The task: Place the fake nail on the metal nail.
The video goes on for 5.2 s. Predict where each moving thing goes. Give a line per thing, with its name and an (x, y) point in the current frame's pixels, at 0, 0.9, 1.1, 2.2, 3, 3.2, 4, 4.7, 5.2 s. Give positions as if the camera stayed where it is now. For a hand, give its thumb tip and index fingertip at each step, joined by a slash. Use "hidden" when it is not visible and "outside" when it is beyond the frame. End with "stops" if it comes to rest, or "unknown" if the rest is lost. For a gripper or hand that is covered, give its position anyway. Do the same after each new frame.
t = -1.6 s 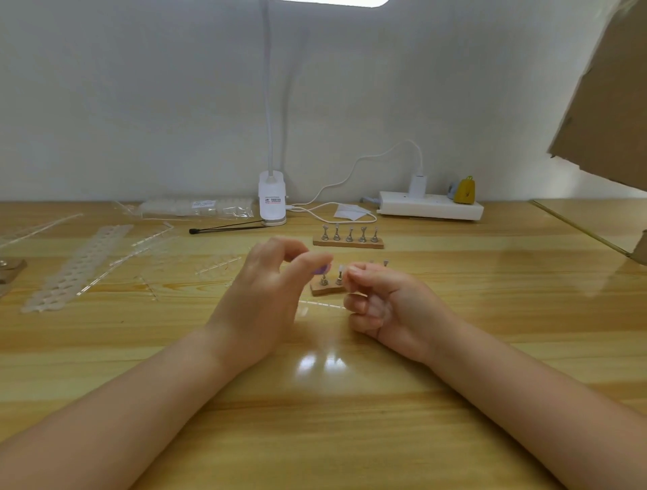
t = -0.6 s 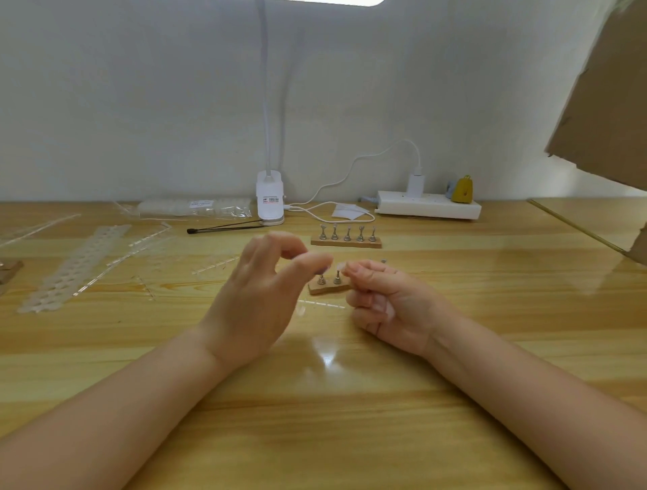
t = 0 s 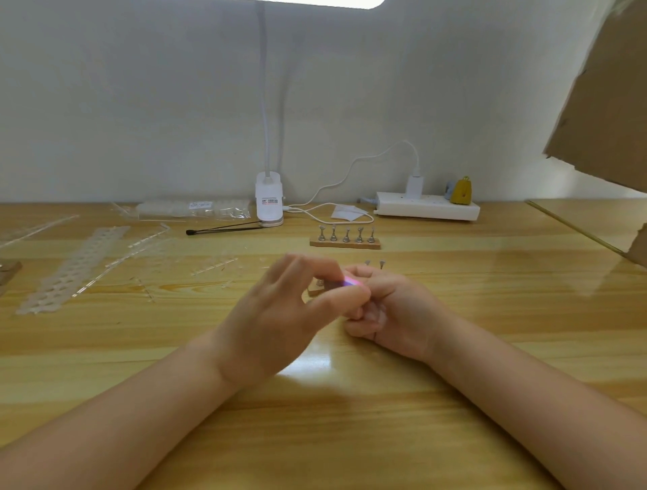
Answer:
purple and pink nail buffer: (344, 283) (310, 262) (340, 286) (312, 265) (290, 274) (285, 275) (285, 281) (286, 288) (286, 288)
clear fake nail: (341, 274) (341, 276) (341, 276) (341, 279) (338, 283) (338, 282) (335, 279) (327, 280) (323, 282)
left hand: (322, 282)/(358, 277) (286, 273)/(328, 257) (308, 280)/(356, 278) (296, 279)/(335, 263) (256, 274)/(282, 247) (277, 272)/(286, 252) (335, 286)/(341, 270) (336, 286)/(333, 272) (338, 291)/(321, 275)
right hand: (340, 292)/(330, 285) (339, 283)/(334, 288) (333, 288)/(326, 290) (335, 281)/(335, 288) (334, 277)/(340, 290) (333, 268)/(336, 289) (333, 261)/(319, 289) (325, 281)/(325, 291) (325, 286)/(320, 291)

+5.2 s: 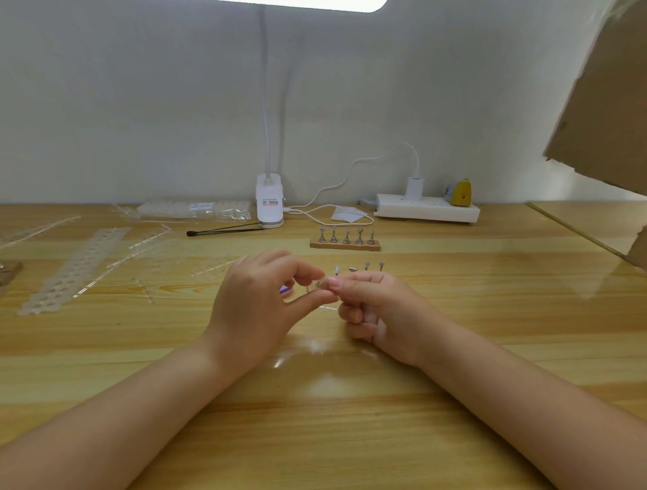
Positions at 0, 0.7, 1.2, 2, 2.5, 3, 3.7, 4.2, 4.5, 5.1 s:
purple and pink nail buffer: (286, 290) (283, 282) (320, 262) (312, 271) (314, 267) (296, 243) (285, 246) (275, 269) (285, 293) (285, 293)
clear fake nail: (322, 284) (337, 276) (328, 279) (333, 279) (335, 279) (326, 288) (325, 287) (327, 285) (327, 283) (322, 283)
left hand: (338, 292)/(320, 277) (292, 272)/(280, 272) (323, 264)/(331, 246) (304, 261)/(318, 240) (313, 271)/(314, 243) (295, 250)/(291, 227) (287, 248)/(281, 231) (282, 267)/(283, 255) (315, 273)/(305, 256) (326, 291)/(324, 275)
right hand: (325, 288)/(320, 292) (334, 278)/(331, 282) (330, 282)/(326, 283) (332, 283)/(331, 293) (333, 279)/(333, 292) (326, 288)/(326, 301) (326, 291)/(324, 301) (327, 289)/(308, 297) (326, 285)/(318, 291) (334, 274)/(338, 292)

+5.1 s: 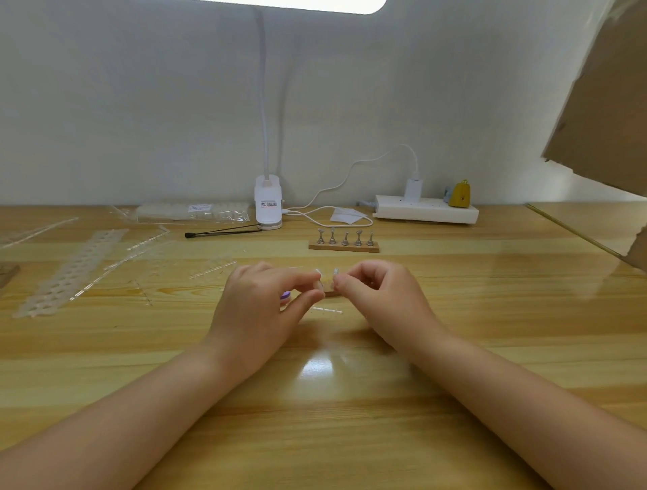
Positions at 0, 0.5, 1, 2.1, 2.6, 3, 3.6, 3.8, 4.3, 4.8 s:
clear fake nail: (320, 285) hidden hidden (323, 279) (324, 281) (324, 282) (321, 278) (327, 277) (339, 274) (349, 272)
metal nail holder peg: (351, 274) (351, 274) (350, 276) (328, 281) (329, 282) (330, 284) (327, 283) (332, 282) (343, 280) (351, 278)
left hand: (324, 293)/(323, 277) (315, 291)/(317, 280) (316, 287)/(316, 279) (328, 285)/(328, 266) (328, 286)/(329, 266) (329, 287)/(330, 267) (322, 286)/(321, 282) (325, 289)/(326, 293) (331, 290)/(327, 291) (307, 268)/(316, 283)
right hand: (332, 276)/(337, 294) (348, 274)/(353, 284) (346, 269)/(350, 281) (335, 281)/(327, 277) (333, 284)/(325, 281) (332, 287)/(324, 285) (334, 287)/(331, 283) (333, 290)/(332, 288) (338, 289)/(334, 289) (349, 276)/(344, 278)

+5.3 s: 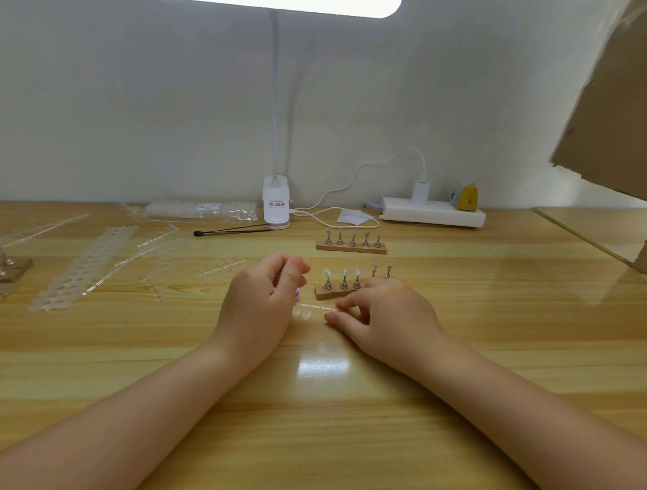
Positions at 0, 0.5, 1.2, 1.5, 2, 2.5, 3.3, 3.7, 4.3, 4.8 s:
clear plastic nail strip: (321, 307) (335, 296) (333, 310) (334, 316) (330, 310) (325, 306) (333, 312) stops
clear fake nail: (306, 315) hidden hidden hidden hidden hidden (333, 287) (340, 280) (338, 287) (332, 282)
left hand: (297, 255)/(311, 271) (325, 301)/(326, 277) (323, 316)/(318, 293) (321, 319)/(312, 312) (321, 298)/(320, 300) (299, 276)/(300, 273) (325, 290)/(340, 276) (314, 292)/(347, 278) (334, 287)/(345, 277) (332, 279)/(332, 284)
right hand: (323, 308)/(330, 299) (346, 289)/(348, 291) (340, 294)/(344, 305) (339, 296)/(343, 307) (327, 306)/(334, 304) (333, 303)/(334, 305) (334, 284)/(324, 291) (337, 281)/(333, 286) (334, 291)/(330, 305) (332, 288)/(328, 290)

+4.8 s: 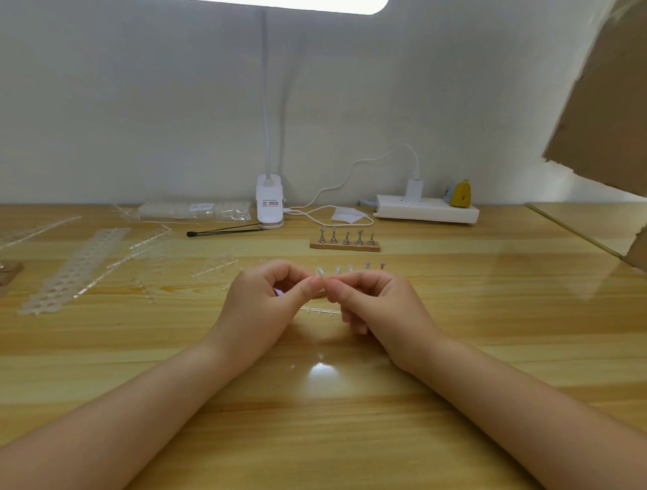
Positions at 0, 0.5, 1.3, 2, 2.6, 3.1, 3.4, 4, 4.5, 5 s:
purple and pink nail buffer: (279, 293) (282, 289) (316, 276) (321, 268) (312, 268) (331, 280) (331, 280) (327, 271) (315, 276) (336, 279)
clear fake nail: (323, 281) (333, 272) (332, 276) (333, 274) (337, 274) hidden hidden hidden (337, 275) (336, 278)
left hand: (323, 277)/(323, 282) (289, 275)/(286, 269) (312, 276)/(324, 256) (318, 269)/(326, 251) (310, 270)/(317, 251) (324, 279)/(334, 262) (327, 280)/(334, 261) (325, 273)/(331, 253) (312, 278)/(320, 259) (332, 281)/(339, 259)
right hand: (323, 286)/(320, 289) (334, 276)/(331, 279) (334, 278)/(333, 279) (335, 281)/(333, 279) (338, 277)/(337, 276) (335, 281)/(335, 283) (334, 280)/(333, 280) (336, 280)/(335, 278) (338, 280)/(337, 279) (337, 277)/(332, 282)

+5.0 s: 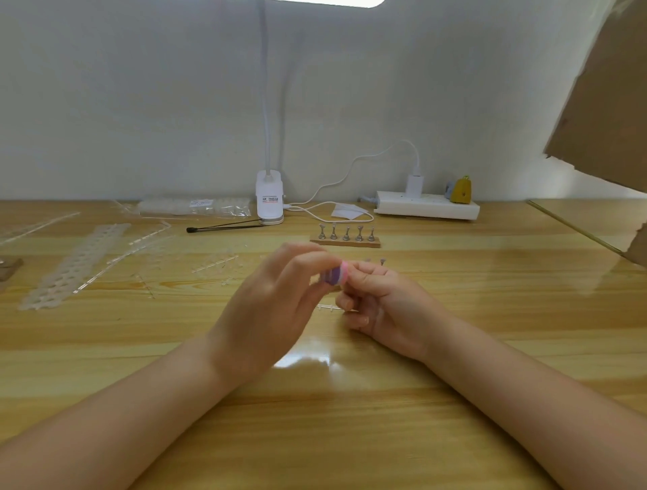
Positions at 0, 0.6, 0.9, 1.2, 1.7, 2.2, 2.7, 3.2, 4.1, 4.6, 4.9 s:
purple and pink nail buffer: (336, 274) (336, 284) (326, 273) (309, 260) (357, 306) (318, 270) (362, 307) (332, 281) (356, 305) (319, 274) (314, 272)
left hand: (332, 276)/(338, 254) (323, 277)/(337, 264) (309, 272)/(328, 254) (310, 261)/(318, 258) (333, 291)/(355, 284) (305, 271)/(324, 253) (334, 292)/(358, 284) (313, 282)/(334, 266) (326, 290)/(355, 283) (300, 275)/(322, 260) (306, 280)/(339, 269)
right hand: (337, 272)/(332, 277) (333, 285)/(335, 291) (330, 281)/(331, 291) (331, 276)/(341, 292) (328, 296)/(332, 293) (332, 274)/(342, 288) (328, 295)/(337, 293) (330, 282)/(338, 291) (332, 293)/(335, 296) (332, 274)/(337, 290) (329, 281)/(334, 292)

